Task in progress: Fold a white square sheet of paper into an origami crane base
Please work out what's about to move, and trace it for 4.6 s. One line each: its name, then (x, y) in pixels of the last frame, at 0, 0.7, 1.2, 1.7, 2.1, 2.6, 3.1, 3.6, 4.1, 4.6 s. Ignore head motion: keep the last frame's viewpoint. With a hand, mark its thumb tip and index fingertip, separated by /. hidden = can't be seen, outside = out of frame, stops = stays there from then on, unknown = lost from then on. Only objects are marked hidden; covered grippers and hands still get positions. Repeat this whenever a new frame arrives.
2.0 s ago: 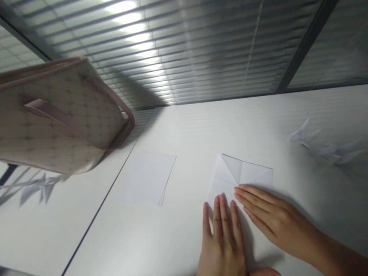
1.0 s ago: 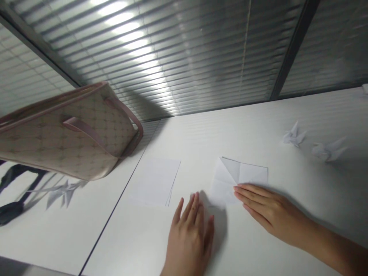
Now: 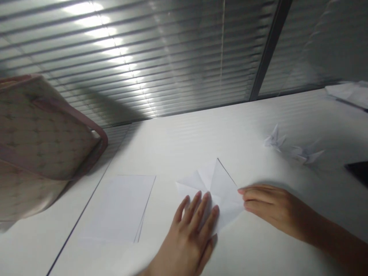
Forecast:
left hand: (209, 233)/(217, 208) (205, 203)/(205, 212) (204, 197)/(200, 210) stops
right hand: (251, 205)/(245, 210) (243, 201)/(246, 203) (241, 194)/(246, 200) (242, 194)/(247, 199) (242, 194)/(248, 199) (241, 195)/(250, 199) (246, 195)/(254, 199) (251, 192)/(254, 195) (252, 190)/(247, 197) (241, 218)/(224, 205)

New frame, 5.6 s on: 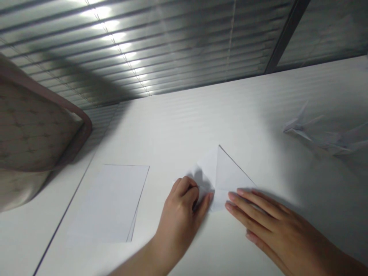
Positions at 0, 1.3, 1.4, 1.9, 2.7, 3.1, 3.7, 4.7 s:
creased white origami paper: (217, 185) (220, 192) (221, 191) (225, 203) (231, 192) (230, 189) stops
left hand: (206, 193)/(199, 208) (201, 219)/(210, 221) (195, 212)/(208, 214) (215, 222)/(220, 189) (214, 241)/(223, 213) (217, 225)/(220, 231) (218, 214)/(215, 223) (216, 209)/(209, 224)
right hand: (250, 226)/(227, 209) (268, 213)/(245, 210) (267, 227)/(246, 221) (285, 244)/(235, 242) (261, 222)/(246, 220) (243, 194)/(244, 195) (240, 189)/(243, 191) (240, 189)/(245, 198)

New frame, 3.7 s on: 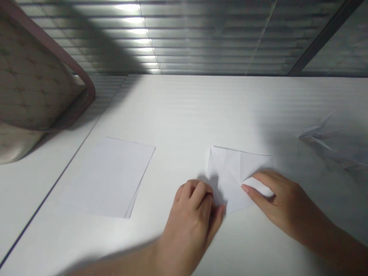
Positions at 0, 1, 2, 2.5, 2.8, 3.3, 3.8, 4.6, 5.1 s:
left hand: (222, 205)/(218, 213) (219, 199)/(211, 213) (210, 197)/(210, 206) (221, 215)/(224, 208) (247, 264)/(245, 223) (244, 262)/(247, 222) (244, 262)/(248, 222) (243, 260)/(248, 224) (243, 257)/(248, 222)

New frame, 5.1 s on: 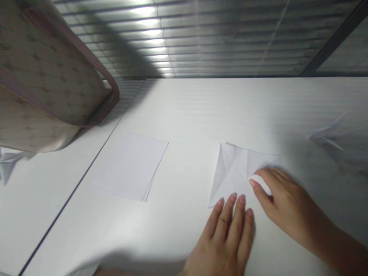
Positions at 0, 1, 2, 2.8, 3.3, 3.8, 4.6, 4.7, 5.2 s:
creased white origami paper: (244, 176) (243, 175) (243, 176) (244, 176) (244, 177) (243, 178) (235, 176) (232, 177) (232, 169)
left hand: (245, 244)/(252, 214) (249, 245)/(252, 214) (245, 245)/(251, 215) outside/(231, 218) (235, 274)/(218, 220) (198, 250)/(207, 234) (228, 219)/(236, 207) (231, 221)/(234, 211) (220, 185)/(220, 194)
right hand: (253, 182)/(256, 188) (250, 179)/(249, 181) (251, 179)/(249, 180) (251, 180)/(248, 181) (251, 180)/(248, 181) (250, 179)/(247, 180) (280, 193)/(268, 190) (278, 192)/(266, 190) (267, 185)/(267, 189)

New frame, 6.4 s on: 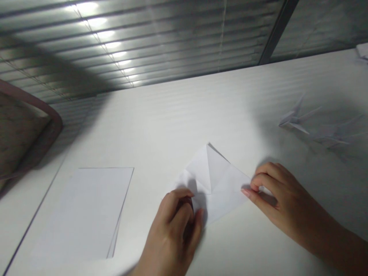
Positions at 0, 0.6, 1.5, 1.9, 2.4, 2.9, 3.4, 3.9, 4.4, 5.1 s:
left hand: (197, 210)/(195, 228) (198, 211)/(198, 228) (197, 209)/(202, 213) (218, 227)/(229, 203) (212, 235)/(227, 203) (208, 237)/(229, 205) (209, 237)/(229, 204) (210, 236)/(228, 204) (207, 236)/(226, 204) (259, 261)/(245, 199)
right hand: (248, 189)/(257, 196) (248, 187)/(261, 195) (248, 186)/(265, 193) (247, 185)/(265, 192) (251, 178)/(269, 187) (263, 191)/(260, 191) (258, 185)/(262, 190) (255, 184)/(260, 189) (255, 183)/(260, 189) (254, 180)/(260, 187)

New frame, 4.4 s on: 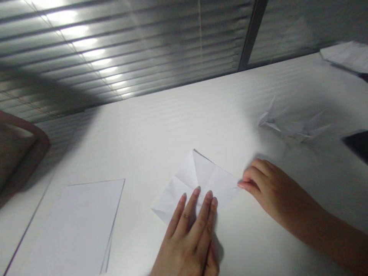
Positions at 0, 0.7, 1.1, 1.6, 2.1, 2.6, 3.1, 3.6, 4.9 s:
left hand: (200, 239)/(216, 205) (248, 257)/(232, 198) (246, 255)/(236, 197) (227, 247)/(225, 197) (203, 222)/(215, 197) (206, 225)/(214, 199) (214, 237)/(217, 199) (211, 235)/(217, 199) (256, 274)/(238, 207)
right hand: (242, 182)/(246, 187) (240, 180)/(245, 185) (240, 180)/(247, 186) (240, 180)/(247, 186) (240, 183)/(237, 184) (232, 187)/(238, 191) (233, 186)/(237, 191) (235, 223)/(215, 212) (256, 190)/(243, 182)

